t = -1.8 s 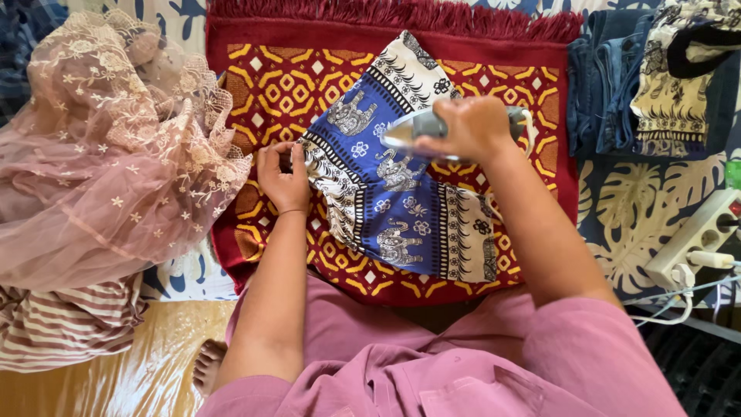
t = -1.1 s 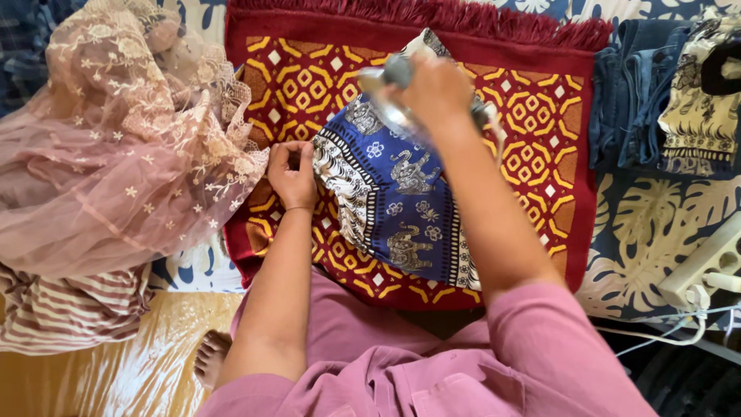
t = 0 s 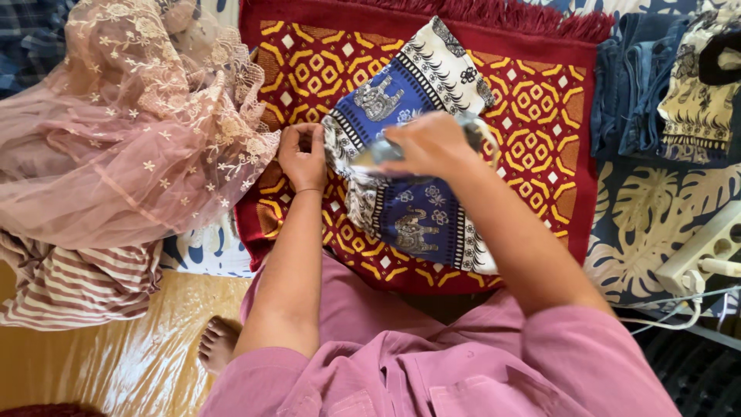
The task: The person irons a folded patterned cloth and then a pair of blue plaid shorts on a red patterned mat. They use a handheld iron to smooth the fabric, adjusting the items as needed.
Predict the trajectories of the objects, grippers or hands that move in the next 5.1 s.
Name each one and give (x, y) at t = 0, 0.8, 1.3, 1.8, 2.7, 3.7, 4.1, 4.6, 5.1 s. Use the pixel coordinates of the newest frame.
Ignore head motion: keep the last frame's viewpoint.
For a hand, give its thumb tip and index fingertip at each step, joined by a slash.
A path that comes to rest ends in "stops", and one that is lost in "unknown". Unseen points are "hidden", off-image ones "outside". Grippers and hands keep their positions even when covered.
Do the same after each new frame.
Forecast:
grey electric iron: (411, 148) (396, 101) (377, 128) (472, 66) (424, 72) (470, 73) (548, 99) (544, 113) (544, 113)
blue and white elephant-print shorts: (408, 180) (407, 162) (406, 173) (412, 162) (408, 164) (413, 168) (416, 166) (417, 170) (428, 196)
left hand: (319, 127)/(316, 131) (321, 135)/(312, 135) (323, 131)/(310, 135) (326, 129)/(320, 132) (312, 125)/(312, 130) (311, 126)/(309, 130) (320, 127)/(313, 132) (329, 144)/(319, 134) (354, 151)/(354, 144)
right hand: (380, 171)/(397, 142) (366, 103)/(397, 81) (353, 133)/(379, 111) (440, 45)/(474, 34) (391, 62)/(430, 47) (448, 44)/(477, 36) (532, 67)/(583, 57) (456, 55)/(450, 40) (530, 168)/(531, 157)

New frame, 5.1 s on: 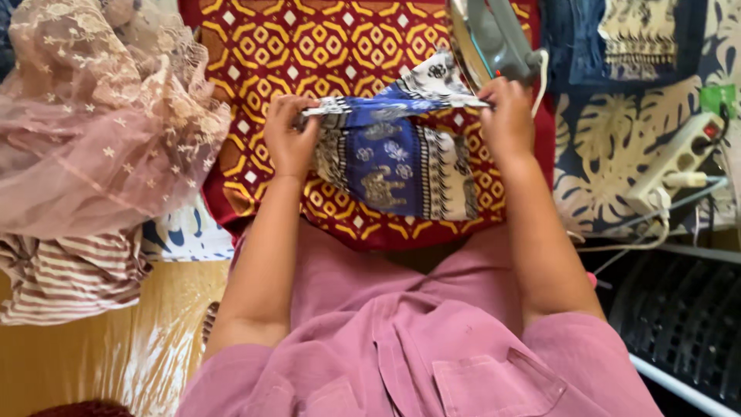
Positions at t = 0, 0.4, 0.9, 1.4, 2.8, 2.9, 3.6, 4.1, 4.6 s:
grey electric iron: (496, 41) (496, 41) (496, 41) (496, 41) (496, 41) (481, 62) (474, 115) (420, 181) (437, 155)
blue and white elephant-print shorts: (394, 148) (397, 164) (392, 171) (419, 168) (377, 165) (379, 167) (373, 162) (364, 162) (365, 160)
left hand: (315, 114)/(312, 106) (314, 189)/(327, 181) (325, 168)/(306, 163) (319, 81)/(322, 87) (360, 176)/(343, 134) (346, 165)/(336, 131) (310, 165)/(289, 140) (317, 176)/(288, 139) (311, 173)/(283, 140)
right hand: (487, 108)/(485, 95) (482, 206)/(482, 199) (462, 222)/(468, 216) (524, 168)/(535, 169) (454, 76)/(477, 42) (479, 43)/(509, 6) (459, 102)/(488, 83) (400, 172)/(424, 152) (417, 159)/(443, 134)

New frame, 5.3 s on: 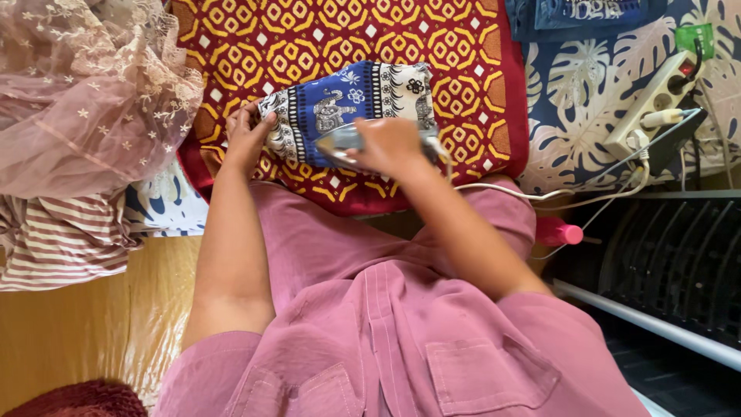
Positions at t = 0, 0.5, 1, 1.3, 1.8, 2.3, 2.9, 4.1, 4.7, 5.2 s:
grey electric iron: (373, 147) (360, 112) (424, 101) (366, 161) (470, 99) (490, 103) (490, 103) (364, 142) (342, 81) (361, 146)
blue and white elephant-print shorts: (345, 110) (340, 131) (346, 117) (348, 112) (349, 115) (347, 114) (343, 75) (350, 100) (345, 126) (355, 106)
left hand: (275, 115)/(262, 101) (280, 124)/(262, 106) (275, 121)/(260, 103) (276, 120)/(259, 103) (273, 119)/(258, 103) (275, 108)/(260, 100) (258, 118)/(254, 103) (284, 123)/(264, 119) stops
right hand: (348, 156)/(364, 133) (337, 108)/(358, 93) (403, 94)/(428, 86) (341, 171)/(358, 148) (450, 82)/(483, 76) (405, 81)/(392, 48) (424, 108)/(417, 95) (331, 158)/(345, 129) (314, 87)/(340, 62) (335, 160)/(352, 134)

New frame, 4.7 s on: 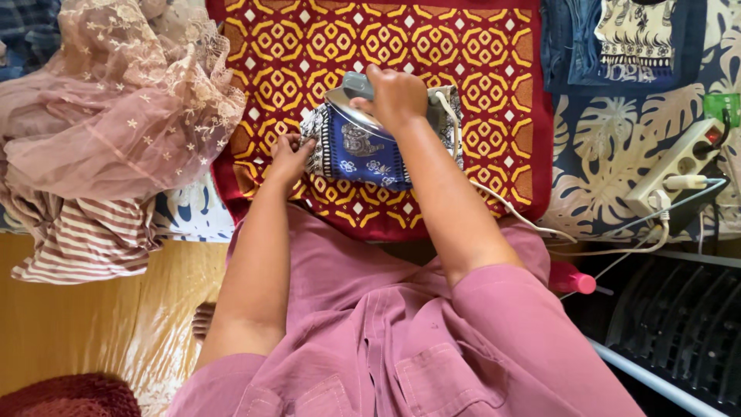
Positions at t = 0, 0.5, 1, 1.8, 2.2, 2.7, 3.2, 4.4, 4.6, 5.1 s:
grey electric iron: (376, 104) (389, 169) (426, 106) (402, 162) (369, 142) (463, 121) (491, 121) (517, 140) stops
blue and white elephant-print shorts: (370, 145) (383, 127) (374, 142) (381, 123) (399, 118) (375, 136) (397, 129) (400, 125) (404, 124) (501, 166)
left hand: (312, 141)/(296, 137) (312, 140)/(298, 136) (311, 142)/(296, 137) (305, 133)/(295, 132) (306, 127)/(301, 135) (311, 136)/(292, 137) (397, 120)/(384, 115) (382, 169)/(363, 150) (384, 157)/(379, 150) (494, 120)/(496, 123)
right hand: (350, 108)/(376, 87) (363, 179)/(383, 156) (398, 104)/(428, 87) (373, 169)/(397, 151) (345, 139)/(369, 121) (444, 103)/(474, 97) (480, 107)/(518, 85) (422, 170)/(431, 139) (410, 194)/(420, 145) (577, 184)/(577, 159)

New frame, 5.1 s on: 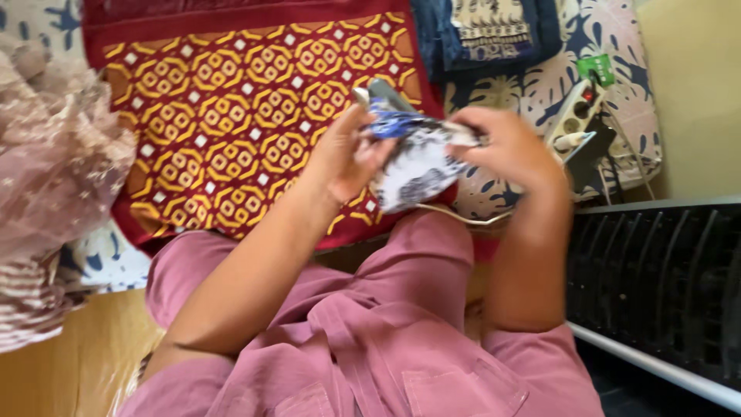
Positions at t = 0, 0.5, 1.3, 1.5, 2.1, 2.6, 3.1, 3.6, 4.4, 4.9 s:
blue and white elephant-print shorts: (417, 156) (508, 1) outside (494, 9) stops
pink lace garment: (56, 156) (56, 156) (56, 156) (56, 156) (56, 156) (71, 143) (155, 59) outside (170, 27) (180, 30)
red and white striped garment: (29, 301) (29, 301) (29, 301) (29, 301) (29, 301) (29, 301) (29, 301) (94, 268) (79, 109) (87, 123)
left hand: (368, 111)/(375, 114) outside (459, 55)/(441, 37) (417, 50)/(406, 36) (252, 150)/(249, 140) (67, 166)/(22, 194) (176, 109)/(152, 80) (143, 191)/(112, 194) (183, 151)/(172, 143) (10, 151)/outside
right hand: (448, 153)/(446, 132) (552, 10)/outside (481, 24)/(494, 5) (418, 40)/(425, 25) (252, 161)/(229, 135) (184, 182)/(152, 156) (213, 70)/(201, 61) outside (137, 63)/(135, 28) (166, 155)/(155, 76)

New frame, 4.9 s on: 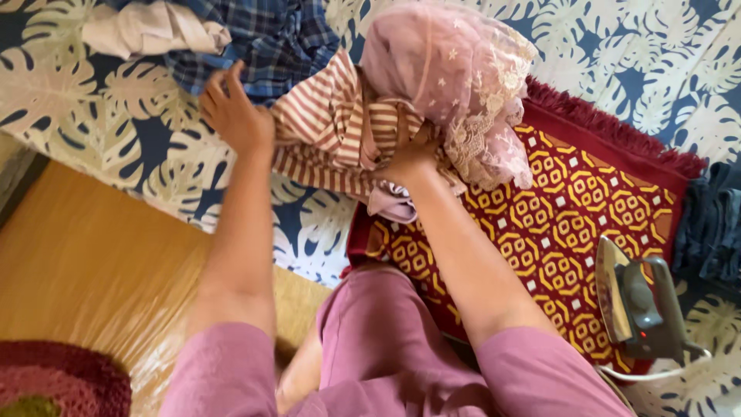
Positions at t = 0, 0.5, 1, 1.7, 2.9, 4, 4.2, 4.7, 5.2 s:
grey electric iron: (643, 303) (643, 303) (643, 303) (643, 303) (643, 303) outside outside outside outside
pink lace garment: (452, 87) (468, 98) (498, 105) (461, 94) (443, 100) stops
red and white striped garment: (336, 130) (348, 142) (304, 154) (320, 156) (341, 146) (326, 153) (326, 153) (326, 153) (354, 153)
blue plaid shorts: (261, 44) (267, 45) (353, 50) (312, 29) (297, 103) stops
off-white garment: (153, 30) (153, 49) (352, 93) (327, 74) (301, 105) stops
left hand: (252, 109)/(240, 64) (236, 60)/(236, 50) (408, 147)/(410, 129) (378, 134)/(361, 102) (383, 207)/(377, 192) (633, 372)/(663, 343) (614, 354)/(636, 326) (496, 255)/(508, 236) (327, 149)/(291, 129)
right hand: (364, 180)/(402, 111) (373, 191)/(417, 116) (373, 183)/(415, 114) (378, 179)/(404, 119) (584, 251)/(614, 239) (702, 361)/(729, 366) (705, 372)/outside (514, 268)/(560, 247) (421, 260)/(450, 212)

